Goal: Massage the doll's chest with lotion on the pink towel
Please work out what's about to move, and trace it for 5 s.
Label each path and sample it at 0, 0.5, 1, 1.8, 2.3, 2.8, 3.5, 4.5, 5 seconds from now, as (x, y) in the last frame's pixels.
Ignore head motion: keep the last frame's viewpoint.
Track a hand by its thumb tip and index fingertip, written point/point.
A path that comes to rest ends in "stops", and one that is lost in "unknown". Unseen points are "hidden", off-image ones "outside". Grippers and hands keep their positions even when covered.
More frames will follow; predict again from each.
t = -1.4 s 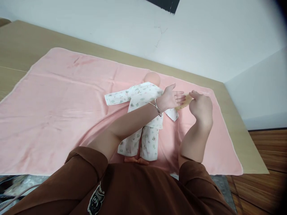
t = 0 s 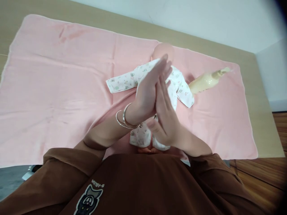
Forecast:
baby doll in white patterned pajamas: (143, 78) (143, 78) (143, 78) (143, 78) (143, 78) (143, 78) (155, 101) stops
left hand: (163, 64)/(181, 60) (185, 77)/(192, 70) (155, 60)/(189, 68) (148, 57)/(168, 66) (186, 85)/(209, 86) (126, 32)/(169, 27) (156, 58)/(163, 63) (155, 70)/(158, 67) (160, 71)/(160, 64)
right hand: (152, 116)/(168, 71) (214, 109)/(195, 68) (148, 126)/(158, 76) (154, 120)/(142, 89) (193, 95)/(198, 47) (138, 123)/(136, 85) (160, 77)/(161, 64) (158, 85)/(158, 73) (155, 85)/(155, 71)

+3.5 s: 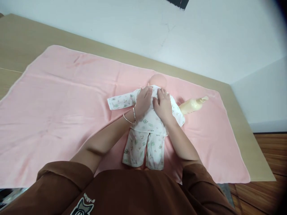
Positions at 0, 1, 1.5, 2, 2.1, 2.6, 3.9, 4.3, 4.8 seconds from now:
left hand: (152, 87)/(158, 90) (151, 94)/(154, 91) (155, 95)/(155, 89) (152, 97)/(152, 92) (153, 98)/(153, 91) (154, 98)/(155, 96) (154, 99)/(155, 96) (153, 99)/(152, 92) (153, 99)/(152, 91)
right hand: (155, 99)/(156, 89) (153, 106)/(154, 96) (151, 106)/(151, 94) (159, 100)/(161, 92) (157, 99)/(160, 92) (157, 100)/(158, 95) (158, 101)/(156, 96) (159, 101)/(160, 94) (158, 101)/(161, 93)

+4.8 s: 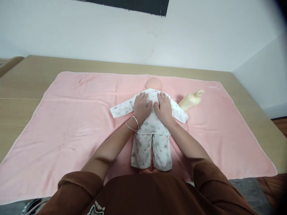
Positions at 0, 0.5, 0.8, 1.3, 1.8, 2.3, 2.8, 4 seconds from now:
right hand: (156, 102)/(158, 94) (157, 102)/(157, 94) (157, 102)/(157, 95) (157, 102)/(156, 93) (156, 101)/(156, 94) (156, 102)/(157, 97) (156, 102)/(155, 99) (157, 102)/(158, 93)

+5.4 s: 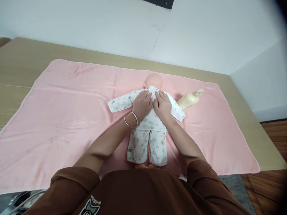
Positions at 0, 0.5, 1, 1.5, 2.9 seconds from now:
left hand: (151, 98)/(152, 93) (152, 98)/(152, 93) (151, 98)/(150, 90) (151, 98)/(150, 90) (148, 97)/(148, 88)
right hand: (156, 100)/(155, 92) (156, 100)/(154, 92) (155, 100)/(155, 90) (155, 100)/(156, 91) (151, 105)/(150, 94)

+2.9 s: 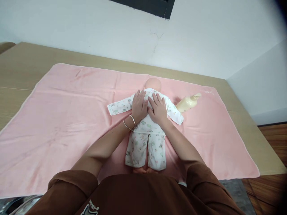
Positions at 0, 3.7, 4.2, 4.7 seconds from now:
baby doll in white patterned pajamas: (149, 121) (149, 114) stops
left hand: (146, 101)/(147, 92) outside unknown

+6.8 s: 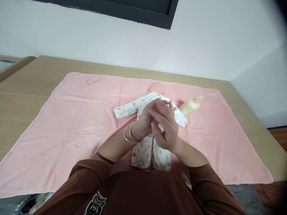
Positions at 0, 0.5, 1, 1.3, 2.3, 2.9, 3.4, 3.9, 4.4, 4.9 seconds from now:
left hand: (159, 104)/(165, 100) (166, 106)/(175, 99) (152, 90)/(168, 89) (166, 102)/(185, 98) (153, 96)/(165, 92) (150, 92)/(149, 89) (151, 95)/(153, 102) (148, 90)/(150, 99) (147, 96)/(148, 100) (149, 99)/(149, 102)
right hand: (155, 123)/(149, 111) (161, 110)/(159, 94) (161, 115)/(160, 96) (163, 119)/(170, 93) (144, 138)/(151, 106) (154, 104)/(155, 97) (159, 109)/(156, 102) (154, 114)/(153, 104) (148, 116)/(149, 105) (155, 104)/(157, 99)

